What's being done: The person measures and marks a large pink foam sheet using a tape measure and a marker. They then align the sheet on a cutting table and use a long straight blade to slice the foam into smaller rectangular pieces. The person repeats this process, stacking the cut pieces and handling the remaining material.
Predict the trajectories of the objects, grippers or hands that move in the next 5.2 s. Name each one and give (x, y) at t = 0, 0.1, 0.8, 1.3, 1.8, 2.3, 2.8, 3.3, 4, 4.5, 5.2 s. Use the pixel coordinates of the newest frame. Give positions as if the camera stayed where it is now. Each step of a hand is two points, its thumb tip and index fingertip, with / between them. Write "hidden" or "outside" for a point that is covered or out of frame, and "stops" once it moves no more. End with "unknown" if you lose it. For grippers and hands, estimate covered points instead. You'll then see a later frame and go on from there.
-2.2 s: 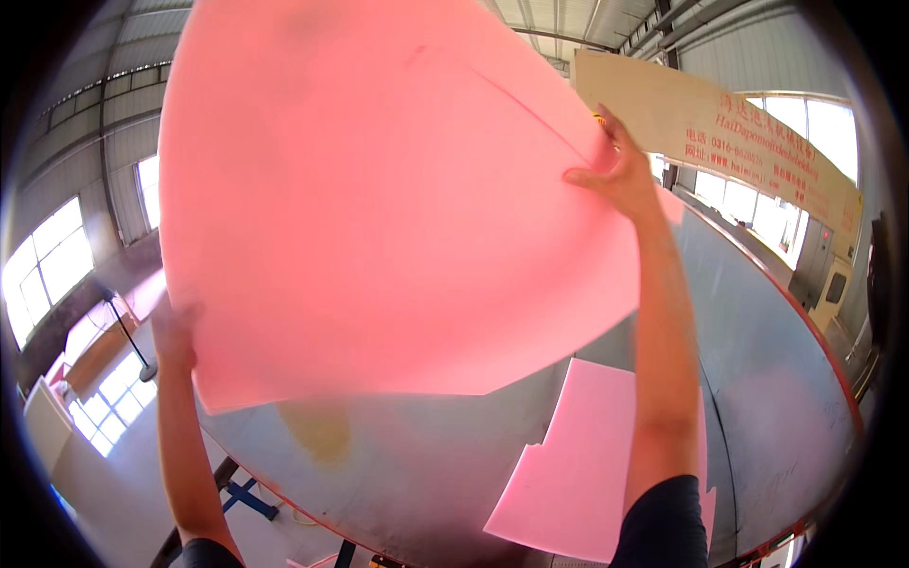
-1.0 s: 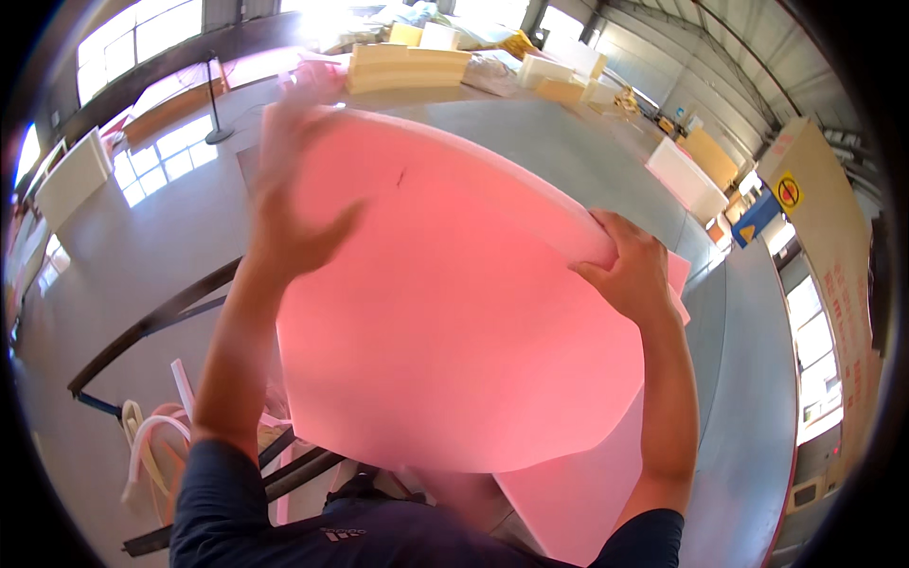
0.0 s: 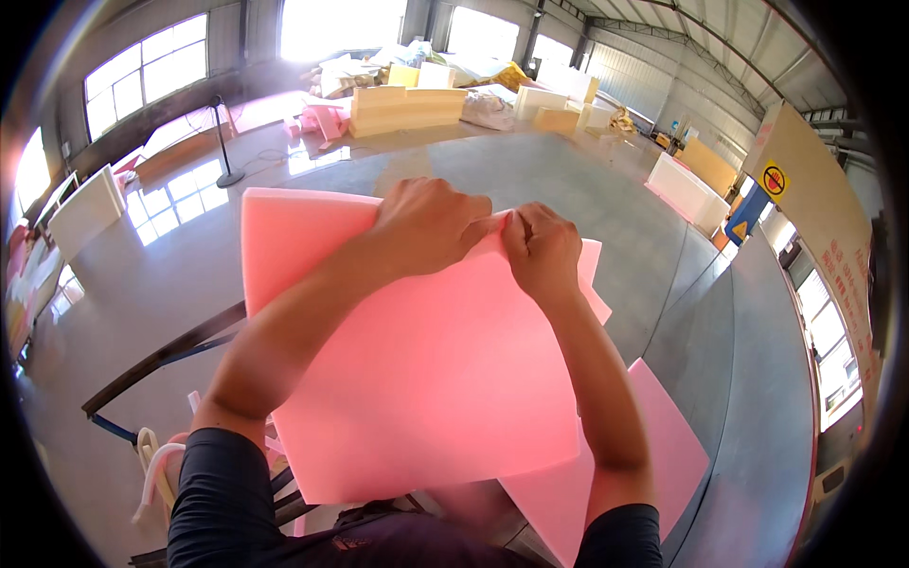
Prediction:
pink foam sheet: (419, 355) (435, 357) (421, 363) (421, 363) (448, 391) (389, 313) (412, 332) (406, 322) (406, 322) (414, 325) (434, 272)
pink foam sheet: (646, 461) (646, 461) (646, 461) (646, 461) (646, 461) (636, 464) (684, 438) (684, 439) (616, 481) (584, 455) (589, 449)
long pink foam strip: (490, 224) (525, 232) (507, 313) (174, 286) hidden hidden hidden hidden hidden hidden hidden
left hand: (488, 230)/(465, 231) (502, 221)/(476, 222) (504, 368)/(494, 312) (176, 314)/(160, 311) (326, 393)/(322, 390) (266, 225)/(254, 223) (319, 325)/(310, 319) (473, 349)/(510, 371) (478, 464)/(476, 463) (394, 377)/(394, 383) (414, 307)/(410, 310)
right hand: (517, 220)/(516, 231) (556, 208)/(558, 218) (565, 273)/(542, 246) (460, 417)/(463, 408) (474, 490)/(473, 495) (556, 522)/(550, 527) (682, 429)/(687, 433) (770, 478)/(767, 453) outside (564, 564)/(562, 567) (561, 542)/(556, 546)

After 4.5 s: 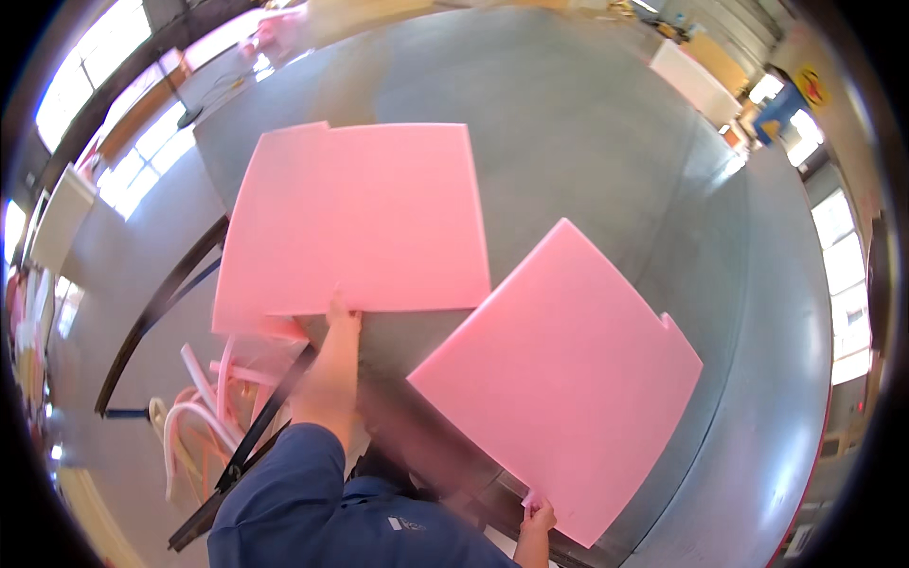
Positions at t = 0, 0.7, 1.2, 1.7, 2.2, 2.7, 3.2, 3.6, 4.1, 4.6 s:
pink foam sheet: (355, 220) (365, 155) (400, 186) stops
pink foam sheet: (565, 376) (579, 360) (592, 381) (570, 342) (644, 419) (670, 555) stops
grey metal guide fence with red frame: (774, 348) (774, 348) (774, 348) (774, 348) (774, 348) outside outside outside outside outside
left hand: (339, 286)/(343, 292) (351, 199)/(349, 203) (461, 327)/(454, 321) (441, 257)/(426, 239) (628, 412)/(640, 393) unknown
right hand: (545, 496)/(544, 500) (542, 472)/(538, 475) (533, 473)/(527, 476) (465, 472)/(476, 461) outside (634, 566)/(629, 565) outside outside outside outside

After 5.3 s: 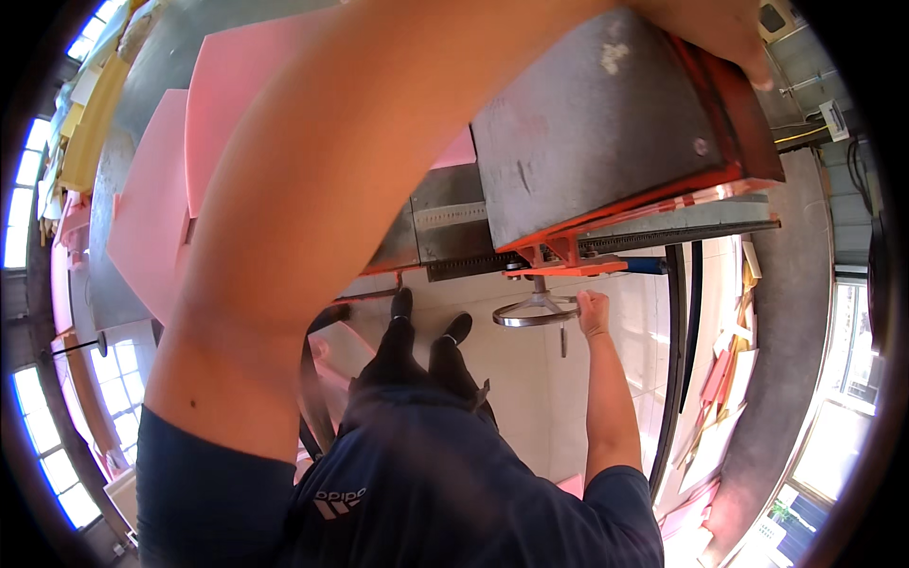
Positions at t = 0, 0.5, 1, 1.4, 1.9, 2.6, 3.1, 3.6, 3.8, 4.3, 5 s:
grey metal guide fence with red frame: (596, 128) (620, 140) (616, 141) (622, 144) (623, 154) (613, 157) (616, 157) (600, 150) (598, 152) (591, 147) outside
left hand: (745, 73)/(753, 54) (752, 93)/(758, 84) (759, 99)/(744, 70) (757, 95)/(741, 69) (746, 92)/(721, 74) (715, 61)/(710, 52) (709, 66)/(697, 57) (735, 89)/(714, 69) (730, 92)/(707, 69) (746, 91)/(693, 59) (537, 74)/(538, 29)
right hand: (578, 291)/(579, 310) (600, 294)/(596, 314) (600, 296)/(596, 315) (599, 281)/(597, 279) (584, 217)/(584, 222) (583, 224)/(585, 234) (597, 294)/(584, 318) (598, 286)/(588, 313) (597, 288)/(586, 314) (595, 289)/(585, 314) (598, 295)/(596, 311)

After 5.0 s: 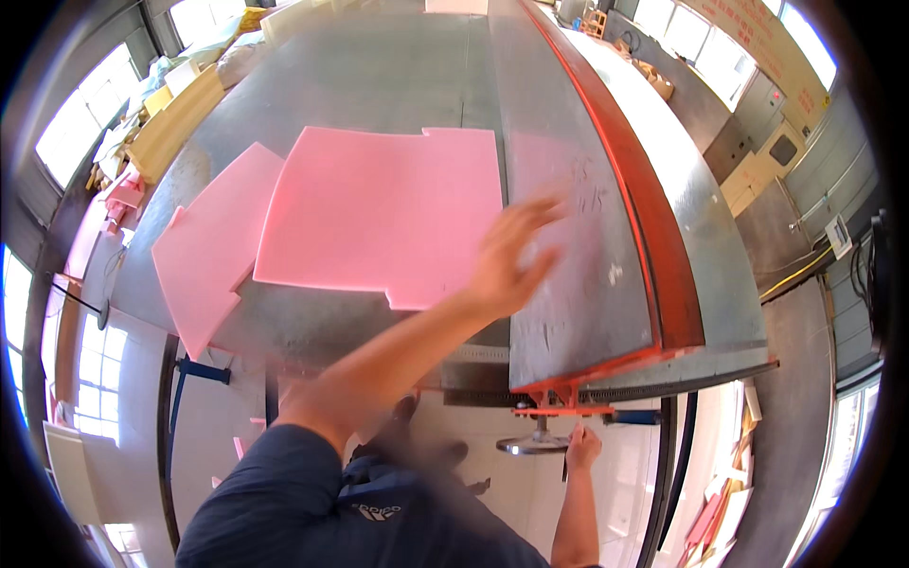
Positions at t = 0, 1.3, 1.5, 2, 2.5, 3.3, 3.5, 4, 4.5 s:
pink foam sheet: (210, 244) (210, 244) (210, 244) (213, 236) (171, 188) (226, 205) (227, 202) (138, 194) (196, 207)
pink foam sheet: (386, 213) (354, 194) (330, 192) (352, 215) (334, 226) (342, 219) (340, 218) (334, 232) (354, 212)
left hand: (552, 247)/(559, 212) (315, 292)/(306, 278) (289, 293)/(288, 270) (253, 248)/(259, 236) (122, 200)/(116, 199) (270, 254)/(258, 241) (256, 226)/(251, 211) (107, 179)/(104, 183) (235, 242)/(223, 231)
right hand: (579, 426)/(576, 440) (484, 329)/(482, 334) (490, 330)/(488, 333) (505, 338)/(506, 339) (506, 338)/(507, 338) (486, 371)/(488, 373) stops

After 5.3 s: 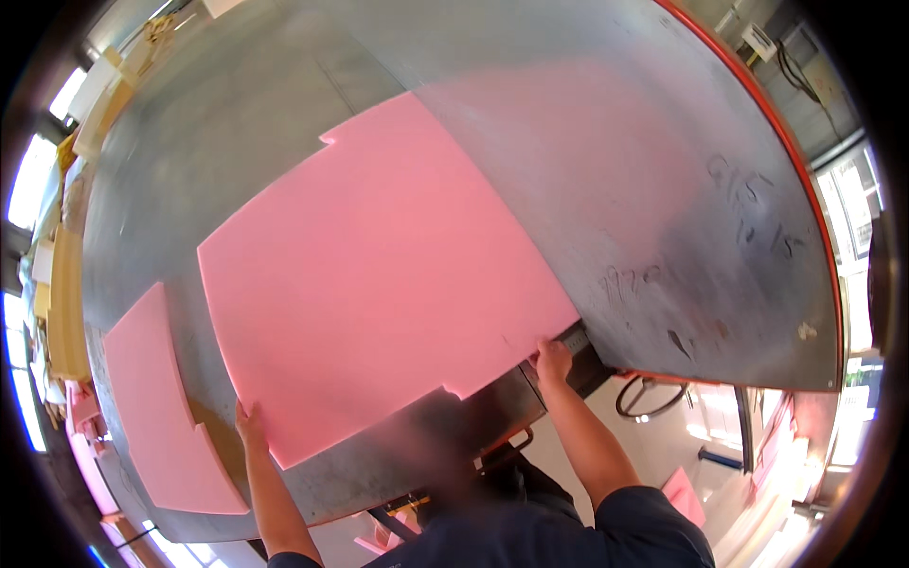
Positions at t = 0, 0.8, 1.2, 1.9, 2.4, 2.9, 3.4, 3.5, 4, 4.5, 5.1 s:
grey sliding cutting table: (234, 135) (234, 135) (232, 102) (219, 122) (220, 117) (208, 136) (209, 134) (210, 133) (216, 141) (216, 137) (216, 133)
left hand: (256, 401)/(244, 392) (314, 436)/(318, 439) (384, 402)/(359, 385) (399, 402)/(371, 388) stops
right hand: (539, 333)/(536, 343) (532, 337)/(534, 342) (521, 337)/(528, 310) (526, 342)/(533, 312) stops

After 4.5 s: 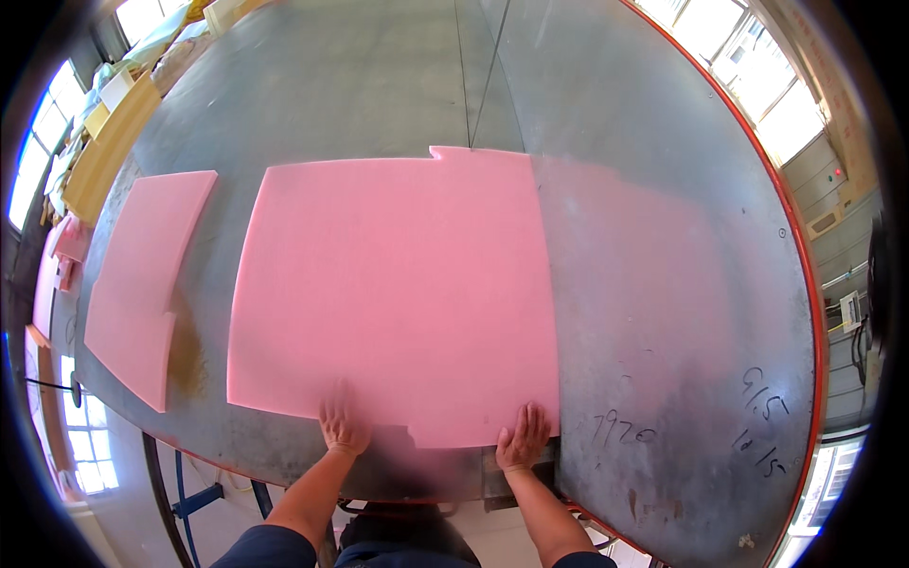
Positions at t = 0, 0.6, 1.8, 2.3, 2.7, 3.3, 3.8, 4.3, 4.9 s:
pink foam sheet: (397, 292) (399, 293) (397, 297) (397, 296) (393, 290) (386, 286) (383, 281) (349, 293) (380, 283)
small pink foam offcut: hidden hidden hidden (453, 151) (453, 151) (447, 153) (421, 119) (164, 462) hidden
grey sliding cutting table: (347, 86) (350, 83) (341, 90) (340, 102) (327, 94) (339, 95) (339, 95) (339, 95) (315, 90)

